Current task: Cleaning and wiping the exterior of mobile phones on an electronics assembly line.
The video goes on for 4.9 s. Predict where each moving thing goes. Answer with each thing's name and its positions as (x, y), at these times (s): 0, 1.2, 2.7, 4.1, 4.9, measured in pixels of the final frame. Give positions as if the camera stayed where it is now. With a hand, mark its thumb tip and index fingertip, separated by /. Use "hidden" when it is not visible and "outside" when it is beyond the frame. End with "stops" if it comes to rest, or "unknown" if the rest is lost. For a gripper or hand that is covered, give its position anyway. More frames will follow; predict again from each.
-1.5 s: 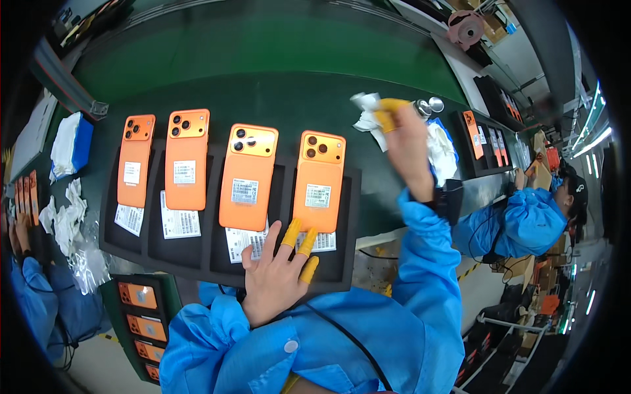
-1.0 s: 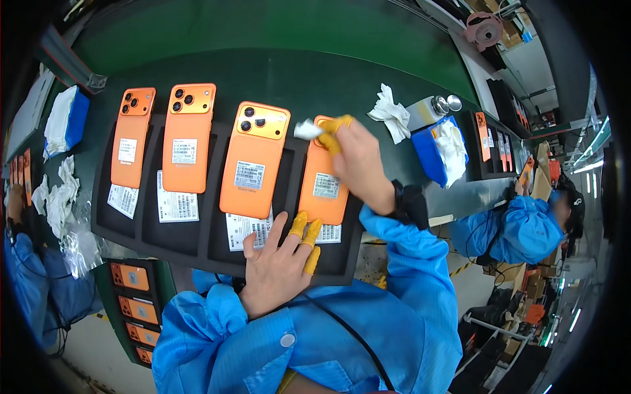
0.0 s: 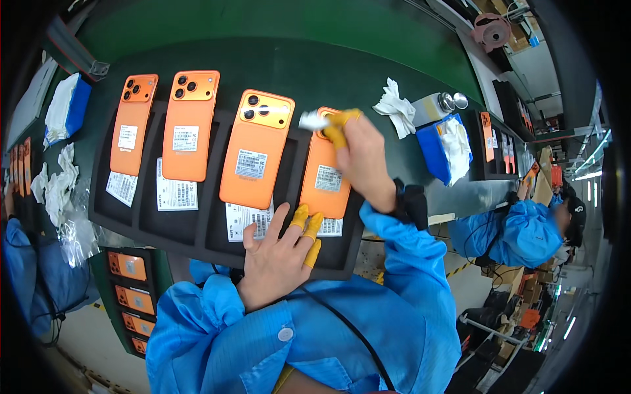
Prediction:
white cleaning wipe: (314, 121) (327, 126) (306, 224) (250, 110) (264, 172)
left hand: (310, 248)/(307, 235) (306, 246)/(306, 228) (228, 225)/(222, 197) (261, 256)/(259, 249) (260, 250)/(261, 236)
right hand: (340, 136)/(335, 123) (344, 144)/(345, 131) (333, 226)/(330, 222) (276, 123)/(271, 115) (296, 174)/(285, 165)

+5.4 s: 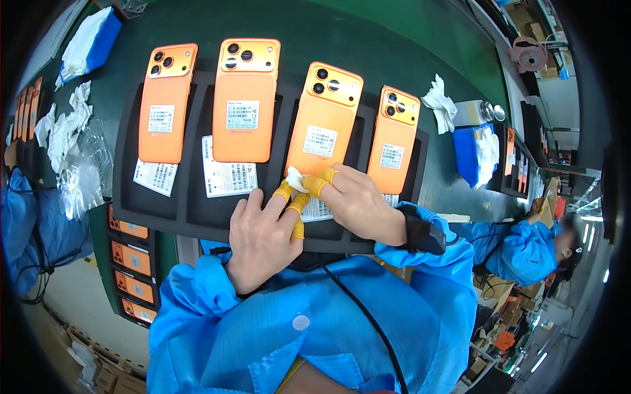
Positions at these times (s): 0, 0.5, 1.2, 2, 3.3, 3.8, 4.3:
white cleaning wipe: (297, 179) (266, 135) (307, 116) (246, 18) (230, 89) (232, 54) (248, 76)
left hand: (288, 220)/(291, 204) (278, 215)/(291, 195) (269, 222)/(279, 199) (270, 204)/(260, 201) (267, 205)/(256, 199) (264, 203)/(256, 194) (250, 207)/(243, 195)
right hand: (324, 190)/(316, 179) (295, 147)/(288, 136) (339, 135)/(329, 118) (267, 27)/(258, 15) (255, 76)/(243, 67) (258, 54)/(246, 44) (272, 84)/(266, 75)

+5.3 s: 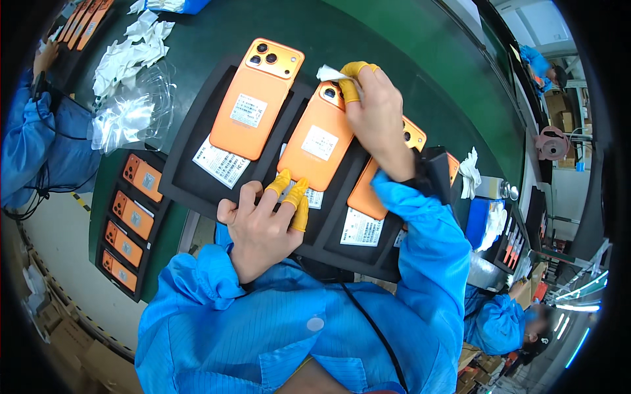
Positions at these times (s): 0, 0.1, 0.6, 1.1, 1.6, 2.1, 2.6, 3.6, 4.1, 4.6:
white cleaning wipe: (331, 74) (321, 83) (309, 150) (317, 74) (329, 75) (343, 76) (283, 187) (246, 72) (237, 83) (250, 66)
left hand: (292, 208)/(287, 203) (294, 208)/(288, 203) (295, 207)/(291, 201) (294, 207)/(288, 205) (289, 210)/(278, 200) (287, 205)/(275, 187) (254, 179)/(249, 155) (254, 194)/(243, 184) (249, 191)/(238, 183) (245, 195)/(235, 187)
right hand: (354, 91)/(356, 78) (342, 108)/(342, 96) (336, 163)/(329, 151) (334, 89)/(335, 78) (301, 195)/(295, 188) (360, 93)/(363, 79) (305, 203)/(305, 194) (271, 90)/(262, 76) (269, 87)/(261, 80) (278, 78)/(271, 69)

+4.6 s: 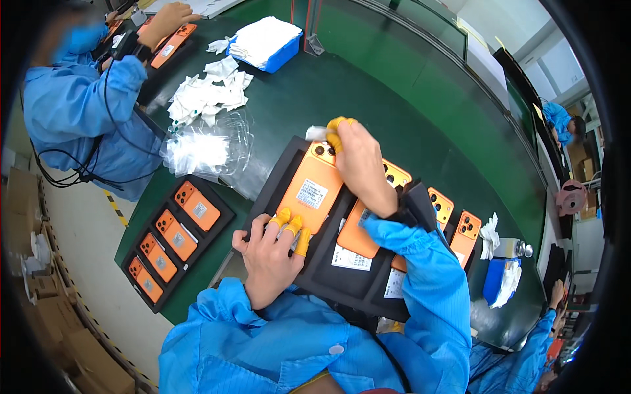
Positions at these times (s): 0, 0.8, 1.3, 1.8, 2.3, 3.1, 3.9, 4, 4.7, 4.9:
white cleaning wipe: (317, 133) (308, 175) (290, 160) (291, 204) (298, 182) (267, 210) (437, 243) (462, 243) (478, 276) (478, 276)
left hand: (298, 241)/(291, 233) (293, 240)/(288, 233) (290, 241)/(285, 230) (289, 241)/(283, 231) (289, 233)/(276, 217) (279, 237)/(257, 211) (271, 227)/(272, 189) (272, 225)/(274, 187) (334, 313)/(353, 294) (332, 305)/(350, 291)
right hand: (339, 148)/(335, 139) (334, 184)/(331, 178) (315, 162)/(312, 156) (321, 210)/(316, 203) (326, 189)/(324, 181) (288, 219)/(284, 210) (435, 270)/(443, 260) (459, 269)/(467, 261) (507, 277)/(514, 274) (516, 275)/(521, 272)

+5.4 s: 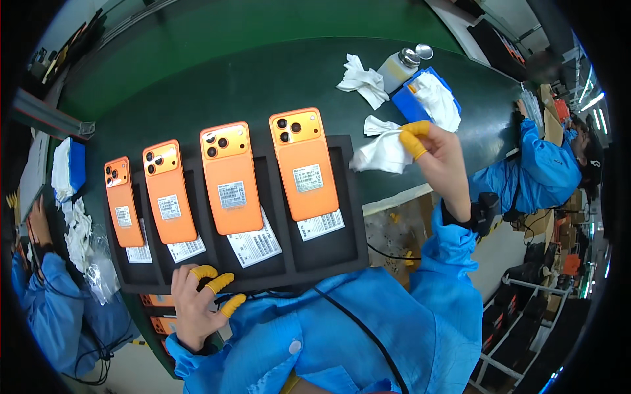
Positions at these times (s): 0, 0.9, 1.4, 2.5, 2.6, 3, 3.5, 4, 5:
white cleaning wipe: (383, 153) (439, 75) (419, 54) (306, 116) (298, 117) (298, 121) (304, 114) (301, 118) (302, 122)
left hand: (237, 300)/(225, 279) (315, 268)/(307, 246) (318, 267)/(306, 244) (328, 267)/(316, 241) (327, 268)/(315, 242) (327, 265)/(316, 240) stops
right hand: (406, 137)/(402, 129) (439, 68)/(444, 61) (421, 74)/(418, 58) (315, 149)/(305, 135) (311, 150)/(301, 136) (315, 152)/(305, 139) (314, 143)/(310, 132) (314, 144)/(305, 132) (313, 147)/(306, 137)

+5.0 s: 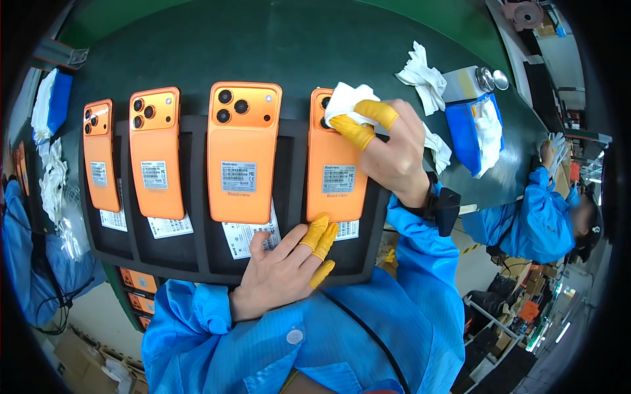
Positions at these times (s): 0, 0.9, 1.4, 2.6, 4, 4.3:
white cleaning wipe: (350, 103) (349, 106) (344, 112) (351, 105) (364, 104) (365, 101)
right hand: (353, 136)/(350, 123) (355, 141)/(354, 133) (351, 148)/(356, 142) (354, 142)/(363, 140) (363, 135)/(363, 126) (363, 131)/(362, 120)

